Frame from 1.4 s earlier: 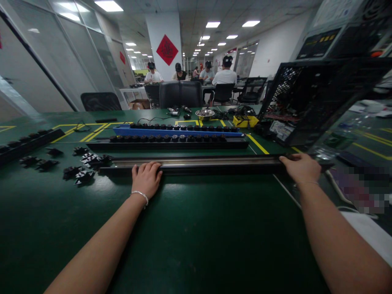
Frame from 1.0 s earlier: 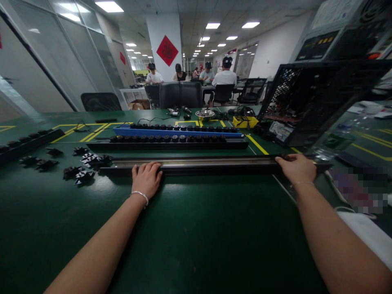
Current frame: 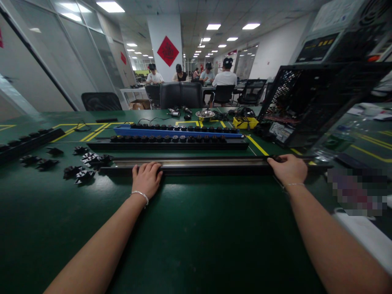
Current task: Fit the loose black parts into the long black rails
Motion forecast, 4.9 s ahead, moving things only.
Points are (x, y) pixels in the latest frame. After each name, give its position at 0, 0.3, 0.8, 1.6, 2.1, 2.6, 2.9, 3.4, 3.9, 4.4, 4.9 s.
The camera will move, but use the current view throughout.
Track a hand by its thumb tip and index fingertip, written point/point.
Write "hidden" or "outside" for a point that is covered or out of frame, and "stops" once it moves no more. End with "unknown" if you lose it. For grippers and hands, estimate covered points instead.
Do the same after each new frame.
black socket module: (278, 159) (276, 159) (273, 159) (269, 160) (266, 160) (263, 160) (261, 160) (256, 159) (253, 160) (250, 160) (247, 160)
right hand: (269, 158)/(277, 160) (267, 158)/(275, 160) (266, 159)/(273, 161) (261, 159)/(269, 161) (258, 159)/(267, 161) (255, 159)/(263, 161) (252, 159)/(260, 161) (248, 160)/(256, 161) (244, 159)/(253, 162) (242, 159)/(250, 161) (240, 159)/(248, 162)

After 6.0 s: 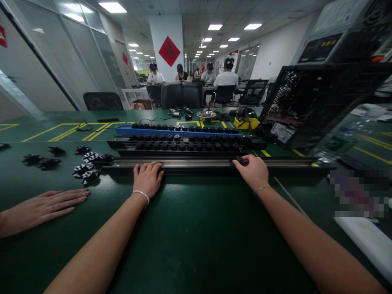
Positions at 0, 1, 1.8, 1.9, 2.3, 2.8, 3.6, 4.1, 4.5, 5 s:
black socket module: (242, 161) (234, 161) (224, 161) (223, 161) (216, 161) (213, 161) (204, 161) (204, 161) (200, 160) (192, 160)
right hand: (234, 160)/(241, 162) (228, 162)/(234, 162) (220, 163)/(223, 163) (220, 163)/(223, 163) (220, 164)/(219, 164) (218, 165)/(215, 166) (216, 173)/(207, 163) (216, 174)/(213, 159) stops

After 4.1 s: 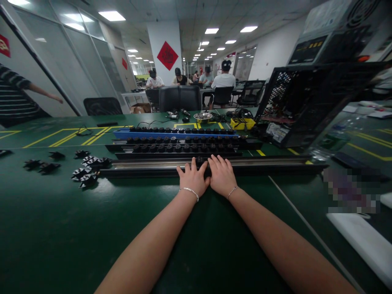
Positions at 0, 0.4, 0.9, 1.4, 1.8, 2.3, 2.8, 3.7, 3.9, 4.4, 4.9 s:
black socket module: (200, 162) (195, 161) (188, 162) (182, 161) (177, 160) (172, 161) (165, 162) (156, 161) (154, 161) (149, 162) (144, 162)
left hand: (209, 178)/(207, 163) (204, 177)/(201, 162) (197, 176)/(194, 162) (190, 176)/(188, 162) (185, 175)/(183, 163) (179, 175)/(178, 163) (172, 175)/(172, 163) (163, 175)/(162, 163) (162, 175)/(162, 163) unknown

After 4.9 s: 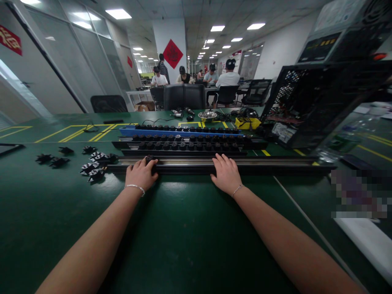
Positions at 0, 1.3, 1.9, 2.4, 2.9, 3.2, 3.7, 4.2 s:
black socket module: (149, 159) (137, 159) (131, 160) (125, 160) (120, 160) (118, 160) (113, 160) (109, 161)
left hand: (157, 172)/(156, 160) (145, 173)/(145, 160) (140, 172)/(138, 160) (135, 171)/(132, 160) (130, 171)/(127, 160) (128, 171)/(125, 160) (125, 170)/(121, 160) (120, 170)/(117, 161)

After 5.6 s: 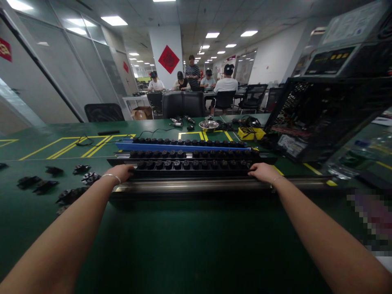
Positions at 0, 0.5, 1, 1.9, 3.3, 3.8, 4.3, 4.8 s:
black rail filled with sockets: (191, 168) (196, 168) (217, 207) (226, 186) stops
pair of black socket modules: (145, 165) (145, 165) (145, 165) (145, 165) (170, 186) (165, 186) (164, 186) (152, 187)
left hand: (132, 173)/(134, 170) (121, 175)/(123, 173) (126, 220)/(133, 214) (155, 194)/(158, 191) (179, 184)/(173, 178) (175, 185)/(168, 180) (174, 185)/(168, 181) (161, 185)/(155, 181)
right hand: (249, 173)/(249, 172) (271, 169)/(270, 166) (320, 213)/(317, 210) (298, 190)/(296, 186) unknown

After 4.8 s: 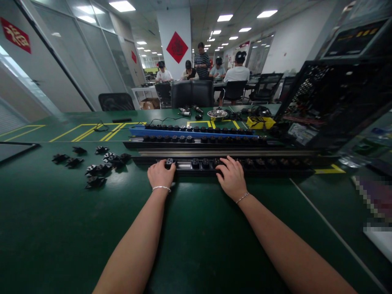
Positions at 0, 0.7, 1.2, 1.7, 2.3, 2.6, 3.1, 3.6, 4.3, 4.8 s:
pair of black socket modules: (165, 163) (161, 163) (155, 164) (147, 163) (113, 168) stops
black socket module: (195, 164) (195, 164) (195, 164) (195, 164) (195, 164) (195, 164) (195, 164) (192, 163) (184, 163) (178, 163)
left hand: (173, 164)/(167, 162) (167, 164)/(161, 161) (161, 164)/(155, 161) (146, 163)/(140, 162) (120, 171)/(110, 171) (142, 159)/(134, 154) (198, 165)/(193, 160) (195, 165)/(190, 160) (186, 165)/(182, 160) (181, 164)/(177, 160)

